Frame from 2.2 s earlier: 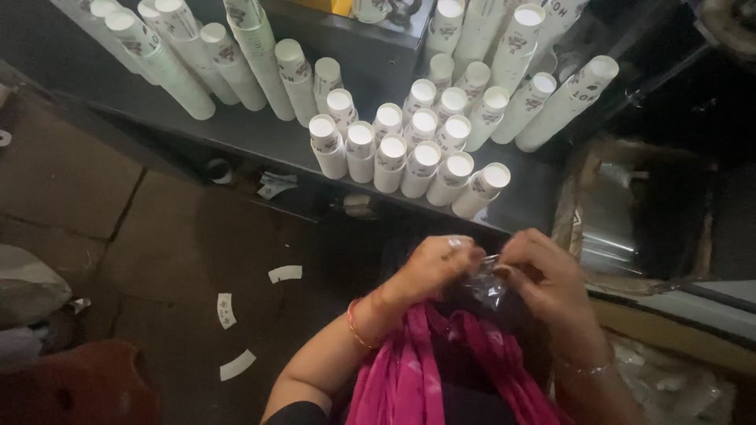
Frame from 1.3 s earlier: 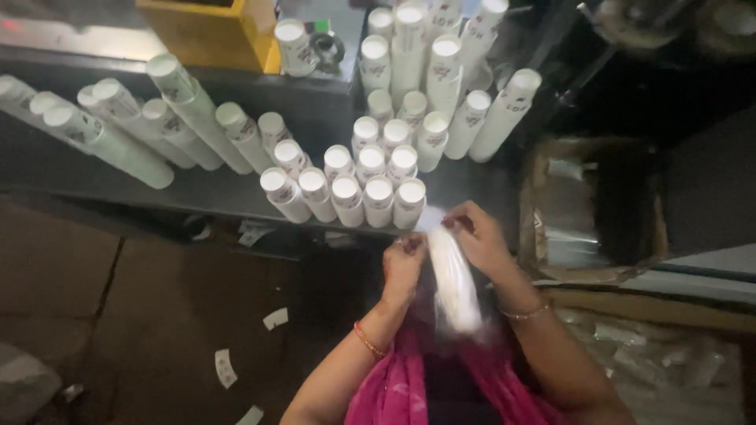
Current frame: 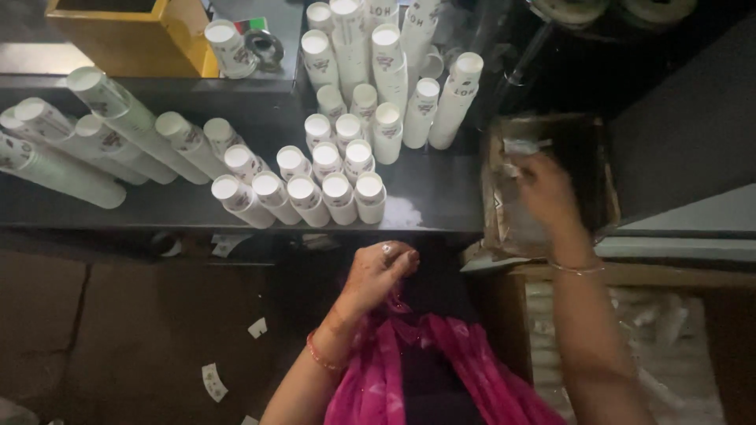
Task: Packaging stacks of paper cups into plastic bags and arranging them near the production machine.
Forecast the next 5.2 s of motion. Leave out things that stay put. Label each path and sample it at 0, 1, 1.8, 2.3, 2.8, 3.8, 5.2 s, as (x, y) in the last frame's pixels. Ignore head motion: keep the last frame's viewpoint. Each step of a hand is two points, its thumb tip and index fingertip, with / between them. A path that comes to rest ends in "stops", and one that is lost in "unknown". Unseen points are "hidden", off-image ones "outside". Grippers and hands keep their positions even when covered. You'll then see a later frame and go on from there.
short stack of paper cups: (387, 132) (381, 146) (387, 218) (387, 218) (408, 267) (574, 330) hidden
clear plastic bag: (523, 156) (405, 305) (431, 301) (441, 280) (411, 273) (573, 339) hidden
left hand: (411, 255)/(415, 255) (403, 283)/(404, 277) (396, 269)/(399, 257) (406, 282)/(410, 275) (386, 250)/(388, 248) (424, 265)/(424, 263) (400, 256)/(407, 247)
right hand: (520, 184)/(517, 172) (378, 146)/(388, 130) (431, 263)/(427, 274) (425, 247)/(425, 249) (405, 232)/(403, 223) (533, 239)/(533, 248) (453, 259)/(449, 258)

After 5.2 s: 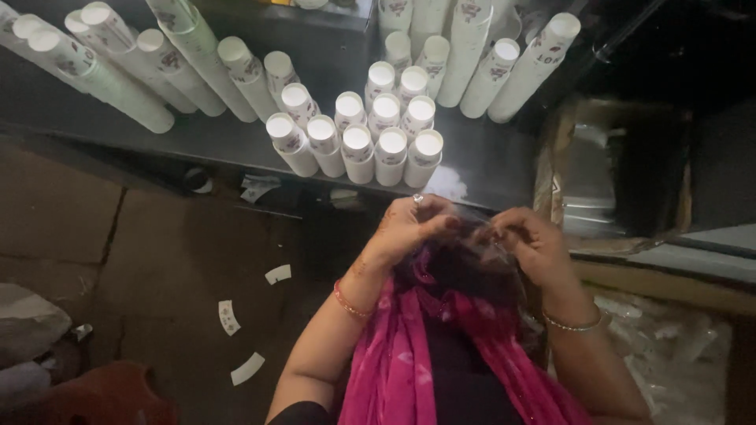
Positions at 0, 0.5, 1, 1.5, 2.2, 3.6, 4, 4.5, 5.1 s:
short stack of paper cups: (423, 158) (423, 158) (423, 158) (434, 175) (451, 274) hidden hidden hidden hidden
clear plastic bag: (482, 242) (452, 240) (461, 247) (444, 183) (451, 266) hidden hidden hidden hidden
clear plastic bag: hidden hidden hidden hidden hidden (527, 222) (460, 246) (443, 243) (465, 257)
left hand: (446, 218)/(454, 210) (444, 229)/(450, 209) (457, 253)/(451, 250) (418, 178)/(419, 175) (441, 219)/(453, 216) (506, 195)/(505, 201) (434, 196)/(422, 215) (435, 238)/(443, 228) (439, 229)/(442, 232)
right hand: (499, 232)/(496, 230) (458, 235)/(456, 228) (447, 219)/(452, 220) (440, 154)/(436, 148) (466, 210)/(470, 203) (530, 223)/(522, 218) (451, 150)/(459, 141) (445, 171)/(450, 156) (443, 223)/(452, 222)

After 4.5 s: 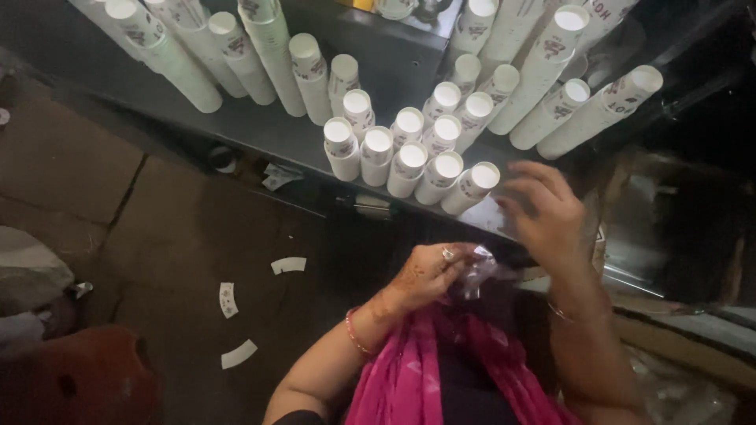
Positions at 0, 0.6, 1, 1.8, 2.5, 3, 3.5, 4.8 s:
short stack of paper cups: (471, 189) (471, 189) (471, 189) (480, 290) hidden hidden hidden hidden
clear plastic bag: (478, 272) (500, 290) (502, 207) (475, 286) hidden hidden hidden hidden
clear plastic bag: hidden hidden hidden hidden hidden (622, 205) (476, 253) (494, 277)
left hand: (472, 266)/(481, 256) (478, 258)/(480, 261) (470, 216)/(478, 208) (481, 234)/(486, 228) (508, 258)/(507, 255) (496, 237)/(497, 241) (473, 224)/(470, 228) (474, 258)/(475, 264)
right hand: (495, 202)/(503, 188) (484, 253)/(491, 252) (498, 184)/(500, 183) (495, 247)/(497, 238) (666, 232)/(656, 233) (654, 210)/(664, 208) (513, 268)/(501, 263) (506, 250)/(503, 261)

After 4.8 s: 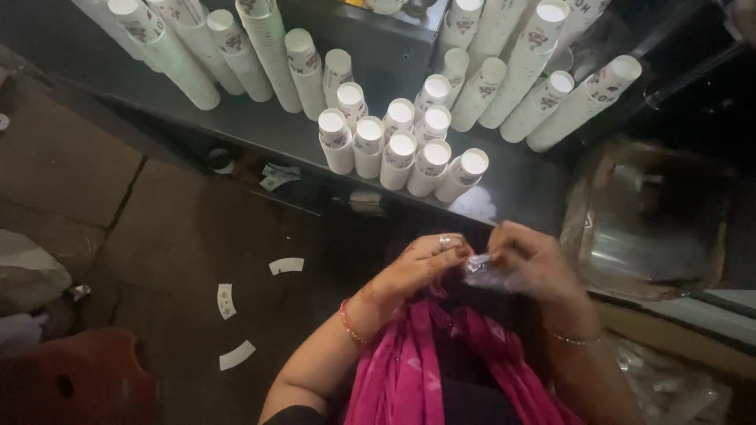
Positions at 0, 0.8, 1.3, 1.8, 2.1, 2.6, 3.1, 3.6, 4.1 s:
short stack of paper cups: (462, 176) (467, 192) (470, 311) (494, 311) (631, 372) hidden hidden hidden hidden
short stack of paper cups: (478, 93) (478, 93) (478, 93) (478, 93) (478, 93) (478, 93) (478, 93) (468, 107) (456, 183)
clear plastic bag: (489, 273) (514, 169) (467, 310) (496, 305) (629, 379) hidden hidden hidden hidden
clear plastic bag: hidden hidden hidden hidden hidden (630, 190) (481, 259) (459, 287) (489, 277)
left hand: (467, 254)/(469, 260) (443, 200)/(446, 196) (453, 221)/(456, 211) (504, 287)/(504, 273) (495, 250)/(495, 251) (481, 237)/(484, 238) (471, 221)/(469, 227) (455, 262)/(459, 258) (462, 270)/(482, 255)
right hand: (499, 246)/(496, 257) (498, 188)/(494, 185) (473, 254)/(457, 245) (511, 311)/(523, 303) (643, 248)/(639, 256) (641, 203)/(653, 188) (492, 262)/(490, 255) (482, 105)/(490, 90) (496, 208)/(499, 197)

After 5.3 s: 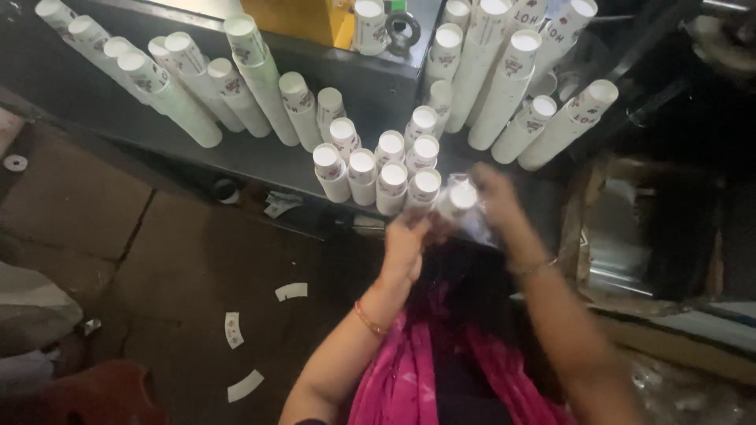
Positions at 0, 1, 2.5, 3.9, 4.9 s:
short stack of paper cups: (457, 204) (492, 320) hidden hidden hidden
clear plastic bag: (469, 210) (490, 315) hidden hidden hidden
clear plastic bag: hidden hidden (523, 264) (488, 271) (489, 217)
left hand: (434, 215)/(435, 210) (501, 296)/(501, 279) (500, 223)/(516, 227) (469, 274)/(484, 252) (446, 209)/(450, 202)
right hand: (469, 184)/(468, 191) (498, 319)/(518, 308) (559, 254)/(545, 255) (482, 260)/(474, 243) (481, 170)/(478, 170)

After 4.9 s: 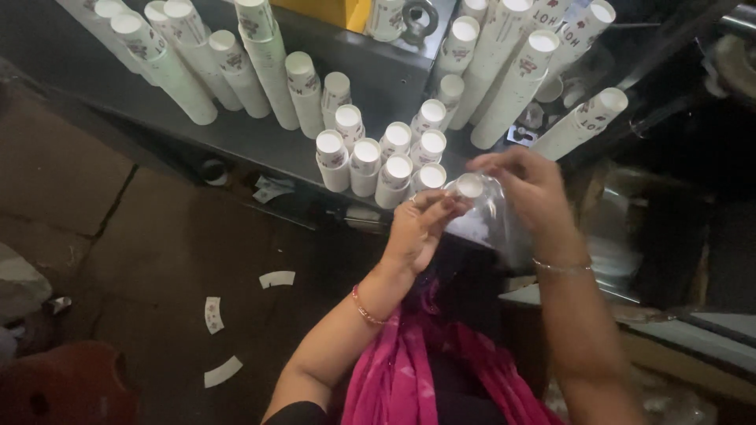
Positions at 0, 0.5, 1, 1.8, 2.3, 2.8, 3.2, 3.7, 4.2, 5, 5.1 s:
short stack of paper cups: (463, 197) (450, 269) (476, 303) hidden hidden hidden hidden hidden hidden hidden hidden
long stack of paper cups: hidden hidden hidden outside outside outside (464, 189) (566, 160) (558, 161) stops
clear plastic bag: (494, 218) (450, 281) (474, 310) hidden hidden hidden hidden hidden hidden hidden hidden
left hand: (450, 206)/(455, 199) (433, 227)/(434, 220) (490, 279)/(493, 254) (507, 209)/(506, 207) (509, 215)/(508, 213) (504, 184)/(506, 183) (343, 151)/(378, 130) (472, 224)/(464, 196) (469, 217)/(459, 195) (507, 195)/(495, 159) (508, 195)/(494, 159)
right hand: (490, 169)/(487, 169) (460, 220)/(457, 217) (508, 256)/(513, 252) outside unknown

